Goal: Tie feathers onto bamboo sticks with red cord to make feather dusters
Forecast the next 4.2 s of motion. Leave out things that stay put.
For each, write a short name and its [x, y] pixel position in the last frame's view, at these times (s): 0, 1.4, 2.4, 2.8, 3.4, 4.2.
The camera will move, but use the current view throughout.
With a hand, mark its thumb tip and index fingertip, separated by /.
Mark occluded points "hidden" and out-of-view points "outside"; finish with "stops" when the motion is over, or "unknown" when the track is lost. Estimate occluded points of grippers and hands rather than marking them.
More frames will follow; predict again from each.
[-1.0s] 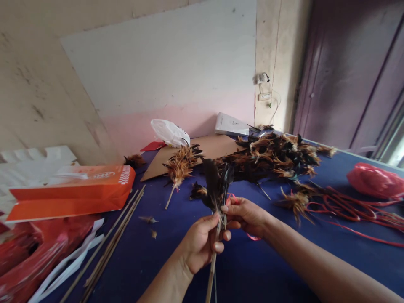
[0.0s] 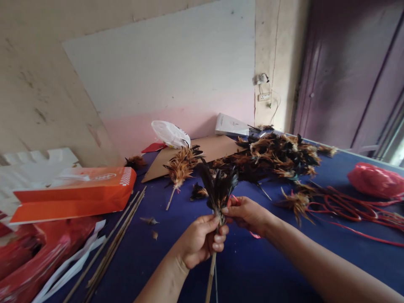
bamboo stick with black feathers: [218, 222] [215, 217] [204, 218] [214, 220] stops
length of red cord: [254, 235] [249, 234] [249, 245] [247, 234] [248, 232] [252, 236]
left hand: [221, 217]/[229, 221] [222, 204]/[222, 210] [210, 201]/[211, 208] [221, 204]/[218, 219] [221, 206]/[221, 214] [218, 210]/[222, 209]
right hand: [222, 210]/[229, 212] [220, 196]/[225, 206] [211, 213]/[214, 226] [220, 195]/[225, 204] [217, 201]/[223, 207] [219, 206]/[223, 211]

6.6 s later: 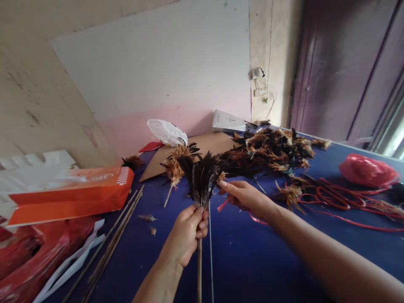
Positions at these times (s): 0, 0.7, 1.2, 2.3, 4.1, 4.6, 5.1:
bamboo stick with black feathers: [201, 215] [205, 216] [213, 219] [215, 216] hidden [221, 216] [224, 220]
length of red cord: [254, 218] [248, 239] [246, 248] [243, 255] [236, 261] [240, 253] [250, 250]
left hand: [209, 207]/[206, 213] [213, 208]/[213, 213] [219, 209]/[224, 210] [221, 214]/[218, 225] unknown
right hand: [222, 181]/[222, 195] [209, 200]/[215, 204] [226, 182]/[227, 176] [178, 221]/[165, 228] [221, 219]/[226, 231] [210, 216]/[218, 224] [224, 210]/[217, 212]

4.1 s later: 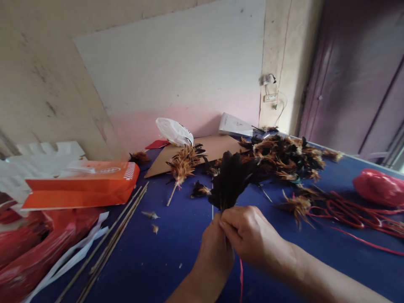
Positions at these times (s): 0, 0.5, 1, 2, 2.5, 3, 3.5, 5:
bamboo stick with black feathers: hidden [226, 220] [229, 225] [223, 224] [225, 225] [221, 227] [221, 227] [230, 244]
length of red cord: [241, 269] [244, 262] [255, 260] [243, 260] [228, 264] [224, 266] [224, 266] [213, 278]
right hand: [226, 224]/[231, 237] [216, 219]/[223, 228] [230, 215]/[222, 216] [227, 210]/[231, 218] [226, 210]/[233, 218] [229, 213]/[233, 225] [232, 220]/[235, 232] [230, 225]/[229, 229]

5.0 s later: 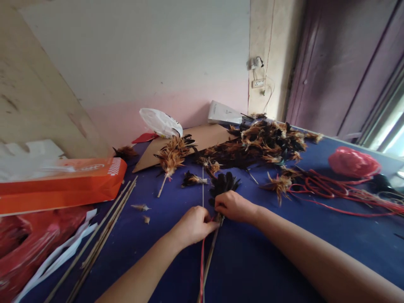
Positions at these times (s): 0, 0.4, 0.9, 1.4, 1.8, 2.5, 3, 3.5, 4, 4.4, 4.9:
length of red cord: [203, 257] [224, 249] [212, 245] [214, 244] [209, 241] [216, 244] [218, 241] [247, 243] stops
left hand: [217, 221]/[209, 228] [214, 201]/[217, 204] [220, 206]/[222, 201] [221, 211]/[217, 211] [220, 208]/[219, 201] [222, 211]/[228, 208] [222, 203]/[224, 214] [223, 205]/[225, 209] [222, 203]/[219, 204] [223, 212]/[218, 212] [219, 209]/[224, 209]
right hand: [219, 209]/[217, 212] [221, 206]/[214, 203] [221, 210]/[217, 207] [221, 205]/[219, 208] [221, 198]/[219, 202] [223, 198]/[220, 199] [227, 190]/[228, 189] [233, 203]/[228, 208] [222, 210]/[223, 211] [225, 208]/[224, 213] [225, 208]/[226, 213]

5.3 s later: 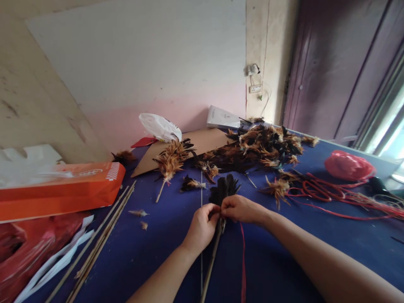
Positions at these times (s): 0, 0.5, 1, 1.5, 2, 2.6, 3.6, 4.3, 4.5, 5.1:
bamboo stick with black feathers: [220, 227] [219, 227] [220, 227] [220, 227] [209, 224] [207, 220] [207, 217] [201, 211] [207, 215] [211, 214]
length of red cord: [244, 251] [242, 251] [242, 251] [242, 250] [245, 249] [239, 244] [228, 244] [240, 238] [234, 243] [230, 243]
left hand: [219, 213]/[224, 212] [223, 220]/[222, 218] [221, 216]/[223, 216] [218, 217]/[220, 225] [208, 213]/[206, 220] [203, 201]/[205, 204] [203, 200]/[203, 207] [206, 203]/[206, 206] [215, 211]/[214, 211] [213, 208]/[217, 214]
right hand: [223, 214]/[225, 217] [224, 213]/[224, 216] [223, 212]/[225, 216] [223, 213]/[225, 217] [229, 216]/[229, 220] [222, 214]/[230, 220] [220, 191]/[225, 201] [223, 191]/[221, 196] [214, 201]/[213, 207] [215, 202]/[219, 207]

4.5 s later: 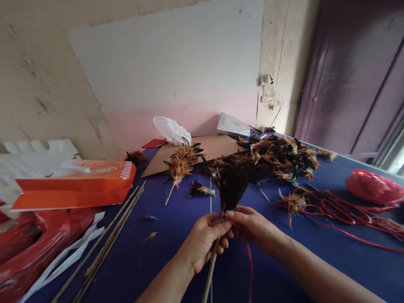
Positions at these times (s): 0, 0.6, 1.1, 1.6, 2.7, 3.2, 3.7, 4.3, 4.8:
bamboo stick with black feathers: [221, 225] [225, 225] [223, 224] [222, 222] [226, 223] [223, 221] [181, 211] [182, 214] [201, 218]
length of red cord: [250, 259] [246, 258] [250, 259] [248, 256] [251, 254] [235, 253] [185, 250] [189, 253] [206, 254]
small black and brown feather tuft: [201, 189] [201, 189] [201, 189] [201, 189] [201, 189] [201, 189] [201, 189] [203, 192] [220, 180]
left hand: [230, 221]/[227, 222] [227, 218]/[231, 225] [230, 218]/[231, 227] [223, 210]/[227, 229] [231, 216]/[226, 231] [226, 213]/[224, 225] [184, 193]/[186, 197] [184, 193]/[189, 196] [207, 203]/[209, 209]
right hand: [229, 211]/[226, 217] [230, 212]/[233, 217] [228, 209]/[234, 220] [230, 205]/[232, 215] [232, 210]/[232, 216] [230, 207]/[234, 215] [231, 205]/[229, 207] [215, 194]/[214, 196] [223, 200]/[222, 203]

